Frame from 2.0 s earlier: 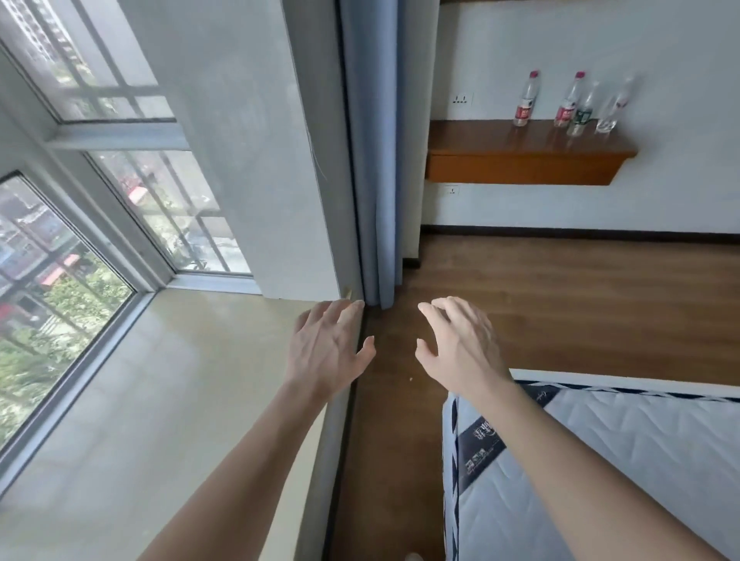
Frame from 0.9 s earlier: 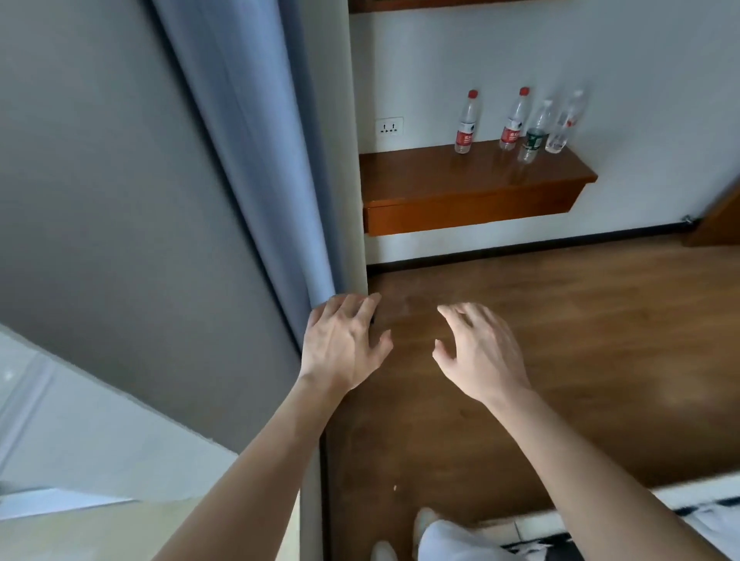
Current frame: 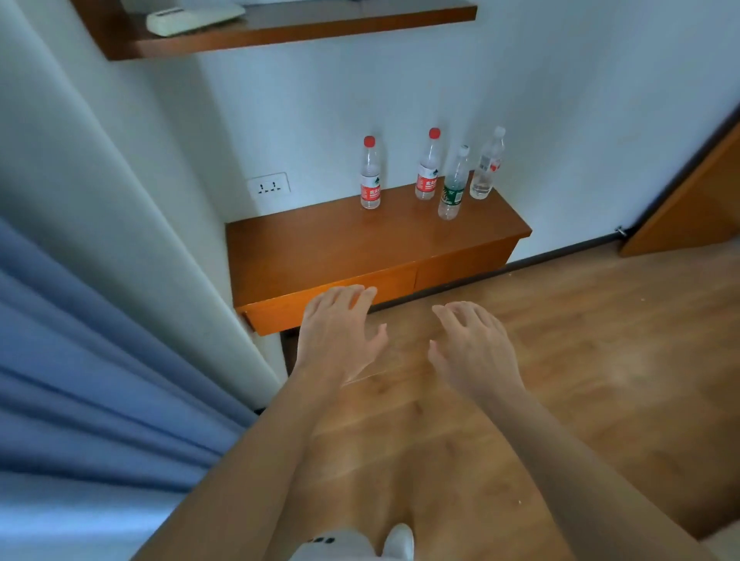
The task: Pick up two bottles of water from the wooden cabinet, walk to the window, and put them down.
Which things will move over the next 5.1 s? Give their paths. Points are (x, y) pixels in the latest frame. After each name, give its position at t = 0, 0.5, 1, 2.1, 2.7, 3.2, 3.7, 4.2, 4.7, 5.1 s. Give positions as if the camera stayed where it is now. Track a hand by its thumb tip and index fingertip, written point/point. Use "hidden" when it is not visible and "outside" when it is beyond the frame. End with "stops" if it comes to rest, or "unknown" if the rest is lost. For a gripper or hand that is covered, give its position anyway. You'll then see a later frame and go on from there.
red-capped water bottle with red label: (370, 176) (370, 176) (370, 176) (375, 168) (386, 141) (326, 158) (294, 204) (366, 405) outside outside
white-capped water bottle with green label: (454, 185) (454, 185) (454, 185) (456, 170) (452, 131) (380, 143) (332, 172) (331, 312) outside outside
left hand: (385, 323)/(371, 292) (409, 237)/(398, 216) (405, 194)/(394, 184) (389, 159)/(368, 155) (401, 133)/(383, 121) (343, 144)/(315, 138) (310, 173)/(268, 197) (351, 369)/(352, 402) outside unknown
right hand: (428, 347)/(435, 313) (443, 247)/(451, 225) (452, 201)/(460, 187) (440, 175)/(459, 166) (434, 134)/(455, 119) (362, 148)/(373, 133) (325, 188)/(313, 165) (354, 340)/(313, 327) outside outside

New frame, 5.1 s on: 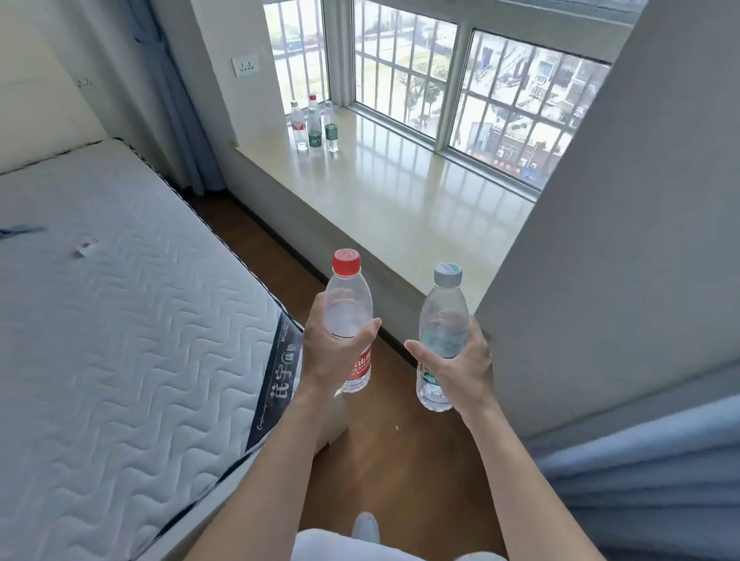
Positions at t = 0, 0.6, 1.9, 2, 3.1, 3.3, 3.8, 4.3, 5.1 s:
red-capped water bottle with red label: (349, 322) (337, 230) (216, 114) (210, 109) (249, 61) (278, 60) (323, 85) (348, 134) (359, 155)
white-capped water bottle with green label: (442, 338) (402, 209) (256, 91) (249, 86) (273, 38) (294, 31) (325, 42) (354, 105) (364, 132)
left hand: (379, 322)/(349, 297) (360, 221)/(336, 204) (229, 102)/(207, 90) (223, 99)/(203, 85) (258, 51)/(247, 42) (285, 50)/(279, 44) (325, 75)/(326, 75) (349, 133)/(347, 128) (357, 157)/(356, 153)
right hand: (406, 347)/(438, 323) (377, 230)/(398, 219) (246, 108)/(256, 99) (240, 104)/(251, 96) (267, 60)/(282, 58) (291, 55)/(308, 56) (328, 77)/(346, 80) (354, 135)/(368, 134) (360, 161)/(373, 158)

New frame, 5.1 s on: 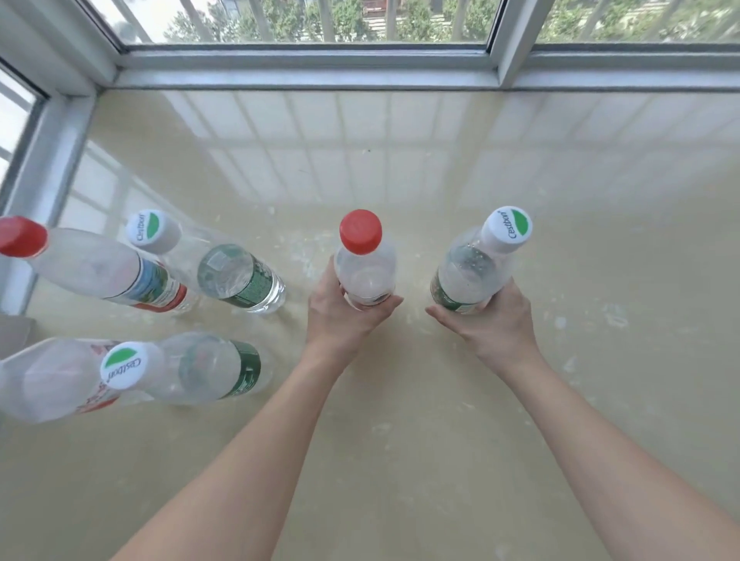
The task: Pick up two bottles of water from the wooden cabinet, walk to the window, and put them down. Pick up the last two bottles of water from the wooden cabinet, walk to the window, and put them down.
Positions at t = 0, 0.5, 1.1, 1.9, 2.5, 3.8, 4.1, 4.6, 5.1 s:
red-capped water bottle with red label: (365, 264) (366, 263) (368, 282) (368, 282) (368, 282) hidden hidden hidden hidden
white-capped water bottle with green label: (474, 266) (476, 270) (732, 351) (732, 351) (732, 351) hidden hidden hidden hidden
left hand: (399, 299)/(369, 274) (389, 316)/(356, 283) (439, 444)/(385, 324) unknown
right hand: (427, 311)/(461, 271) (437, 327)/(461, 285) (621, 398)/(636, 330) unknown

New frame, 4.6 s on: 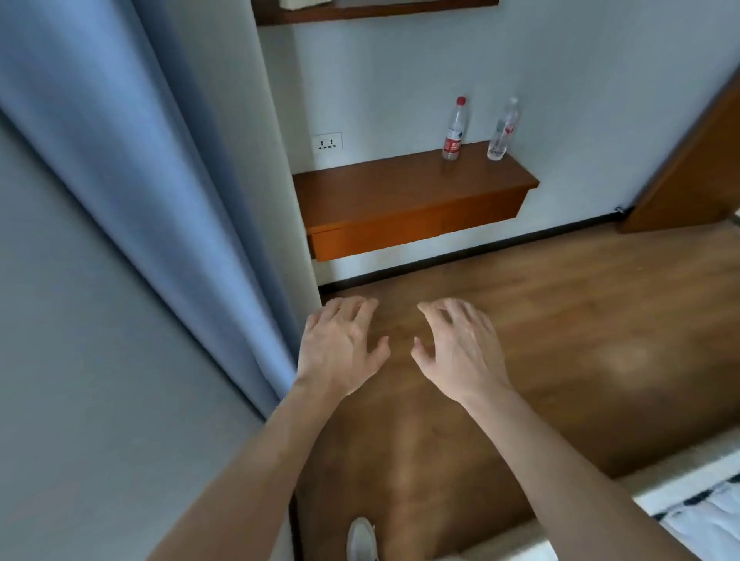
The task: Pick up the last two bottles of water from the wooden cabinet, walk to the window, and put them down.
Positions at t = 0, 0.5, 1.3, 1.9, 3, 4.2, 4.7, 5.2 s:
red-capped water bottle with red label: (456, 130) (456, 130) (456, 130) (456, 130) (456, 130) (474, 79) (460, 85) (465, 126)
white-capped water bottle with red and white label: (503, 131) (503, 131) (503, 131) (503, 131) (503, 131) (507, 76) (479, 86) (461, 113)
left hand: (386, 336)/(373, 301) (447, 259)/(439, 233) (508, 163)/(497, 153) (509, 127)/(499, 118) (469, 135)/(442, 131) (489, 78)/(469, 78) (473, 84)/(454, 83) (470, 121)/(454, 130)
right hand: (414, 343)/(424, 309) (472, 268)/(483, 247) (534, 171)/(541, 158) (527, 132)/(531, 122) (501, 138)/(501, 123) (497, 76)/(504, 67) (473, 89)/(474, 79) (468, 124)/(452, 108)

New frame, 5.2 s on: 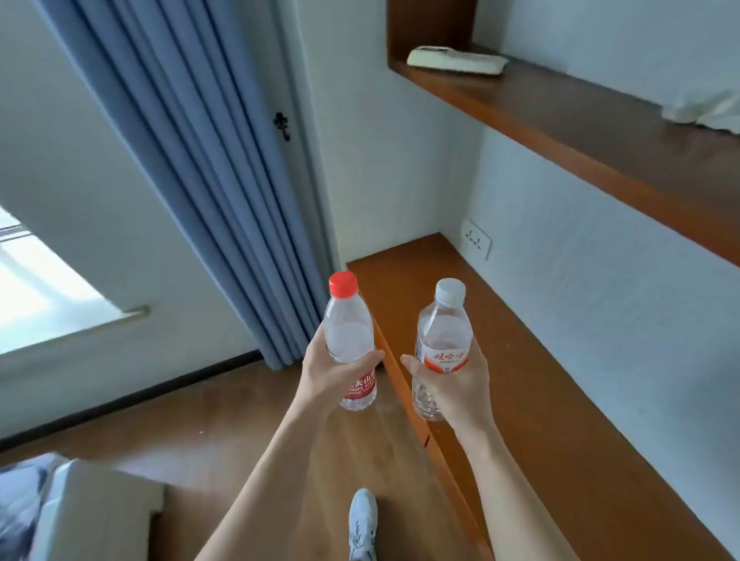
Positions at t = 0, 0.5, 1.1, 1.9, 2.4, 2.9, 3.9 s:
red-capped water bottle with red label: (350, 341) (112, 421) outside outside outside outside outside
white-capped water bottle with red and white label: (442, 348) (218, 371) (10, 322) outside outside outside outside
left hand: (383, 356)/(360, 331) (159, 412)/(120, 400) outside outside outside outside outside
right hand: (403, 364)/(435, 326) (185, 411)/(205, 362) outside/(18, 321) outside outside outside outside

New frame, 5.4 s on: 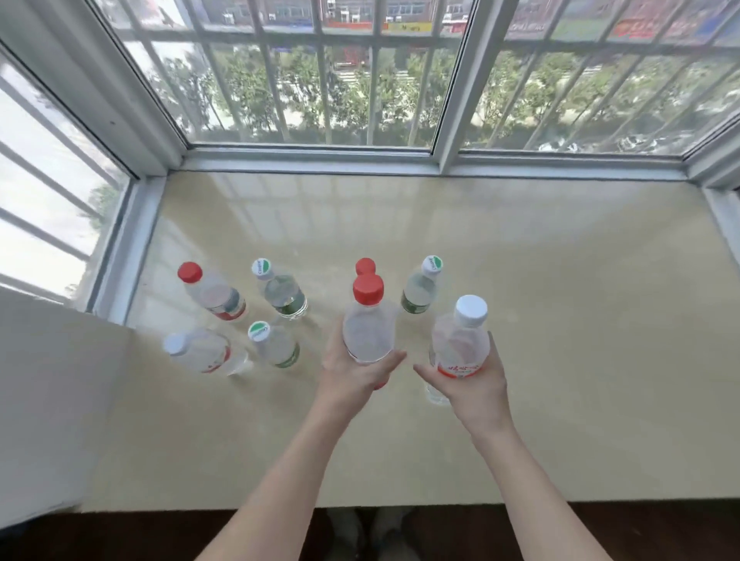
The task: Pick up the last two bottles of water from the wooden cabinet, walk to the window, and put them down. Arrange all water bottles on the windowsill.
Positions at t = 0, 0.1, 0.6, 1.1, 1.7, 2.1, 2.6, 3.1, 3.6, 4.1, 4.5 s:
red-capped water bottle with red label: (369, 330) (368, 330) (365, 340) (352, 345) (360, 341) (360, 336) (360, 337) (359, 338) (362, 342) stops
white-capped water bottle with red and white label: (457, 347) (449, 348) (431, 334) (430, 336) stops
left hand: (400, 360)/(379, 331) (397, 359)/(376, 335) (391, 359)/(366, 340) (372, 371)/(356, 351) (375, 378)/(354, 343) (369, 373)/(354, 341) (370, 375)/(356, 345) (369, 377)/(355, 347) (376, 371)/(357, 335) (375, 371)/(361, 342) (364, 394)/(340, 349)
right hand: (414, 371)/(448, 346) (409, 371)/(439, 350) (396, 354)/(425, 332) (397, 359)/(425, 334) (400, 372)/(418, 343) (405, 375)/(414, 347) (404, 378)/(412, 350) (406, 379)/(416, 351) (410, 377)/(420, 341) (414, 374)/(420, 341) (422, 396)/(441, 357)

